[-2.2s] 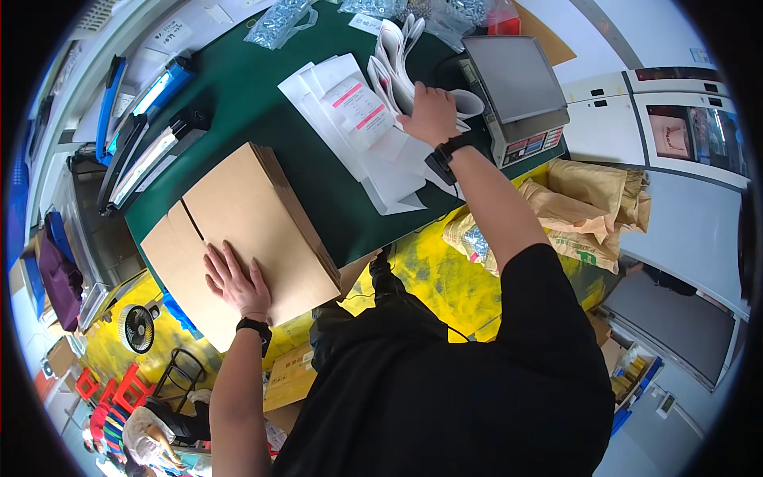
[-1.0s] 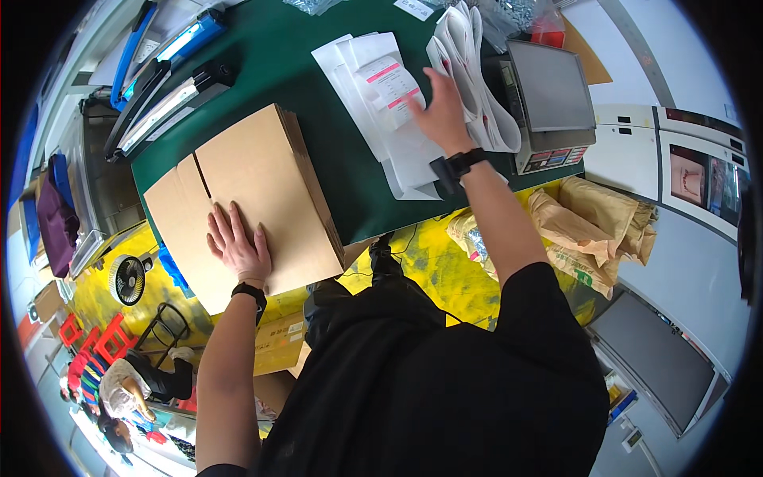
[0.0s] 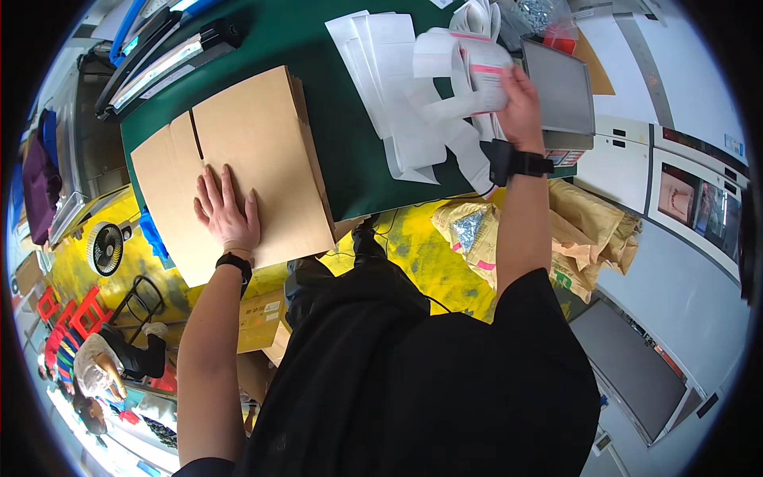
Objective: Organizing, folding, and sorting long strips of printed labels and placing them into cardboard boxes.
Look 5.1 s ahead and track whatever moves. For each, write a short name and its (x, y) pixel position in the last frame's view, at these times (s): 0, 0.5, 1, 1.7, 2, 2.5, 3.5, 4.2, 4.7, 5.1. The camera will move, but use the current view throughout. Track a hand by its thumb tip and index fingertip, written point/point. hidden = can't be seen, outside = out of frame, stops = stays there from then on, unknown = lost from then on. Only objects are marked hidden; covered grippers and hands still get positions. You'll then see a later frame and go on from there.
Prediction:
white label strip with pink stripes: (475, 79) (456, 140) (478, 152) (454, 137) (453, 138) (468, 104) (442, 120) stops
right hand: (501, 69)/(488, 72) (480, 174)/(477, 171) (508, 182)/(514, 178) (455, 157)/(482, 141) (455, 161)/(467, 151) (478, 125)/(485, 122) (432, 139)/(448, 124) (401, 147)/(419, 116) (418, 141)/(425, 119) (386, 138)/(410, 109)

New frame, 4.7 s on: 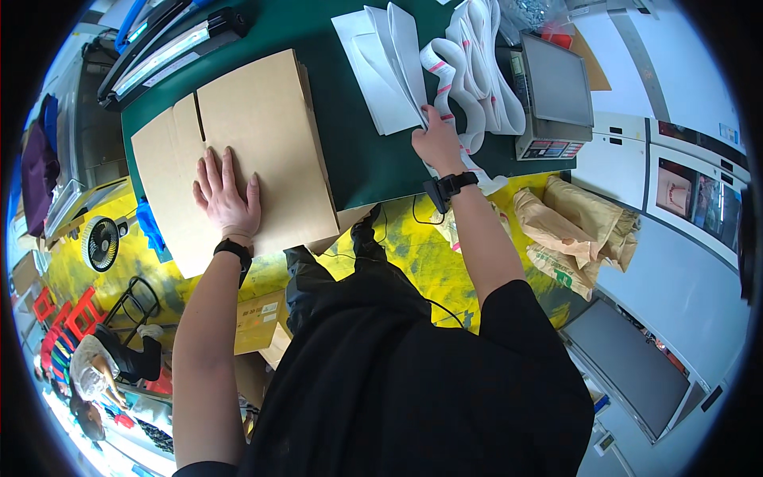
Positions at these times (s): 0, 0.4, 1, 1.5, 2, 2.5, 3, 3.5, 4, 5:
wide white printed label strip: (408, 69) (397, 79) (398, 87) (413, 119) (410, 128) (416, 122) (440, 128) (452, 169) (321, 217) (268, 198)
right hand: (421, 130)/(427, 108) (388, 128)/(412, 99) (393, 156)/(425, 121) (409, 187)/(439, 156) (395, 206)/(426, 167) (438, 203)/(444, 167) (451, 188)/(457, 170) (466, 176)/(462, 141) (353, 256)/(334, 174) (306, 191)/(293, 170)

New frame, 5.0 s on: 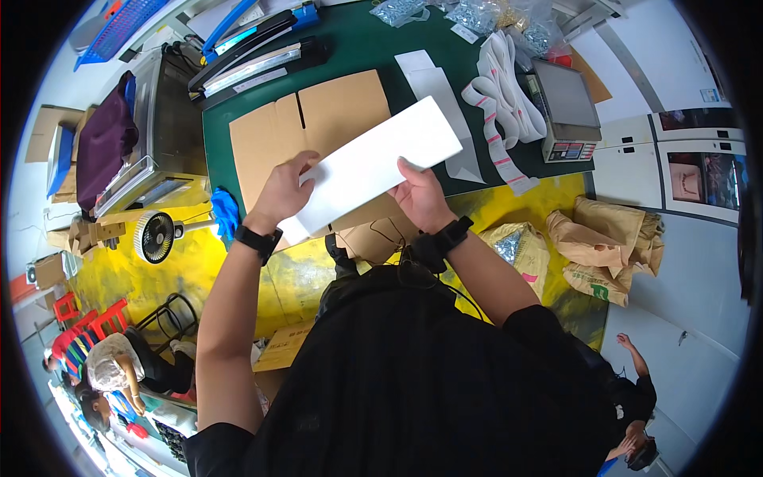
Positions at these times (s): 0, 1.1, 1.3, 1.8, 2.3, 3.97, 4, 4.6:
wide white printed label strip: (367, 167) (350, 181) (332, 178) (321, 183) (321, 181) (335, 168) (333, 170) (346, 182)
left hand: (316, 185)/(318, 163) (278, 192)/(287, 169) (175, 237)/(180, 207) (131, 272)/(133, 249) (154, 253)/(154, 237) (254, 163)/(247, 150) (275, 171)/(266, 155) (306, 185)/(302, 160)
right hand: (401, 159)/(389, 147) (422, 166)/(410, 159) (470, 157)/(453, 146) (459, 159)/(445, 151) (461, 170)/(456, 164) (453, 230)/(448, 221) (452, 229)/(447, 221) (454, 221)/(447, 217)

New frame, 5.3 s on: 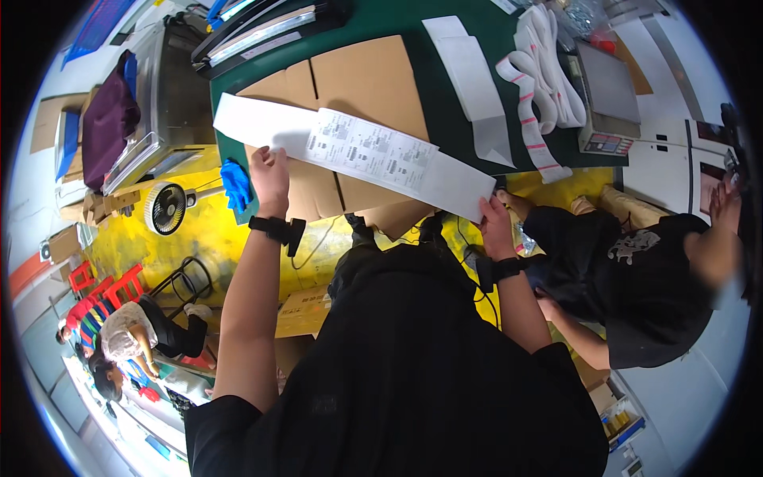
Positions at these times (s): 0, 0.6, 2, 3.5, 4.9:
wide white printed label strip: (360, 149) (340, 166) stops
wide white printed label strip: (473, 86) (473, 86) (469, 103) (530, 178) (460, 323)
left hand: (284, 150)/(268, 142) (278, 158)/(272, 152) (364, 264)/(362, 258) (445, 198)/(447, 191) (353, 208)/(363, 180)
right hand: (482, 198)/(475, 193) (488, 197)/(483, 197) (477, 150)/(480, 113) (526, 168)/(515, 143) (491, 311)/(488, 287)

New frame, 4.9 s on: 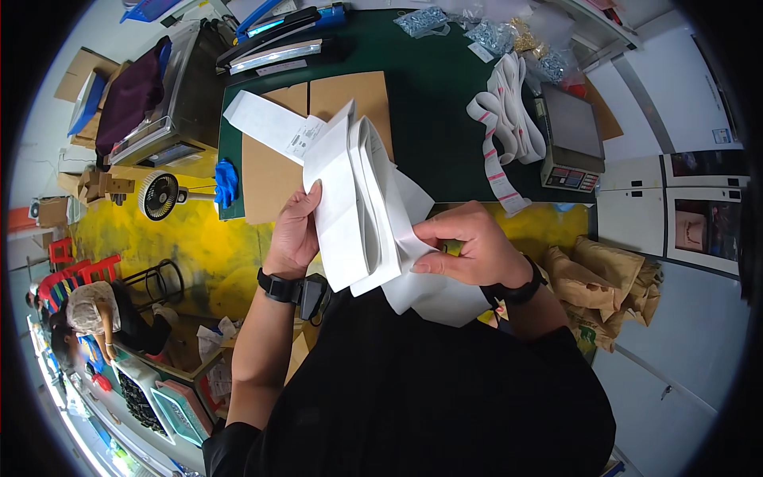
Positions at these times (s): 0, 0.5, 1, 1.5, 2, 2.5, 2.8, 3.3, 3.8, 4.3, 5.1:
wide white printed label strip: (364, 215) (301, 163) (282, 157) (325, 306) (323, 249) (309, 221) (304, 208) (306, 211) (299, 209) (306, 204) (300, 199)
left hand: (315, 183)/(328, 168) (242, 210)/(263, 191) (228, 228)/(260, 204) (316, 259)/(343, 255) (264, 248)/(298, 231) (269, 206)/(271, 197) (263, 193)/(266, 188) (294, 240)/(298, 240) (310, 236)/(316, 230) (303, 223)/(307, 218) (300, 217)/(308, 216)
right hand: (418, 269)/(414, 244) (445, 241)/(443, 229) (441, 217)/(442, 208) (403, 247)/(378, 224) (382, 257)/(378, 248) (352, 237)/(348, 234) (351, 235)/(347, 232) (351, 232)/(346, 228) (356, 244)/(360, 241) (383, 252)/(386, 247) (389, 241)/(390, 238)

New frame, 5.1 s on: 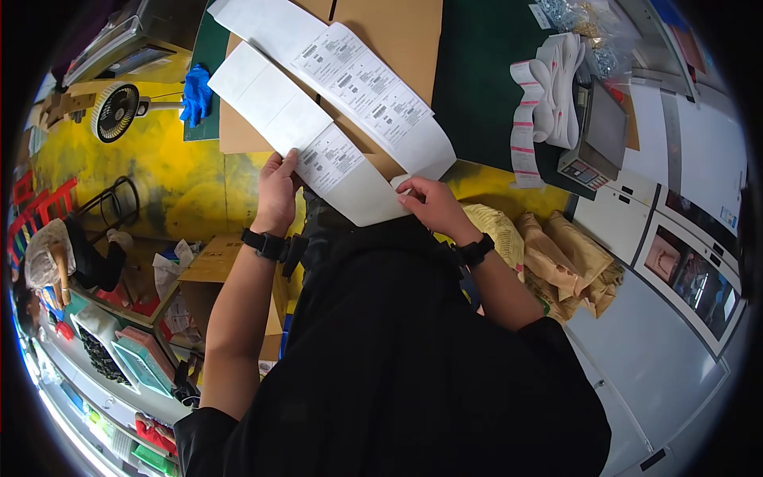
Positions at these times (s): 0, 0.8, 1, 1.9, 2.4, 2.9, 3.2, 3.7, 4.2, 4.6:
looped bundle of wide white labels: (569, 93) (569, 93) (569, 93) (569, 93) (569, 93) (574, 93) (562, 82) (558, 81) (595, 85) (619, 101)
left hand: (293, 151)/(302, 150) (289, 152)/(299, 154) (289, 151)/(299, 153) (293, 144)/(299, 146) (282, 146)/(278, 163) (273, 190)/(283, 208) (262, 224)/(274, 236) (281, 241)/(291, 251) (291, 228)/(299, 237) (383, 154)/(387, 154)
right hand: (403, 199)/(402, 194) (430, 125)/(437, 122) (430, 125)/(438, 124) (432, 122)/(435, 121) (453, 139)/(456, 134) (567, 121)/(574, 120) (559, 105)/(562, 106) (557, 106)/(557, 104) (606, 101)/(607, 95) (636, 144)/(638, 125)

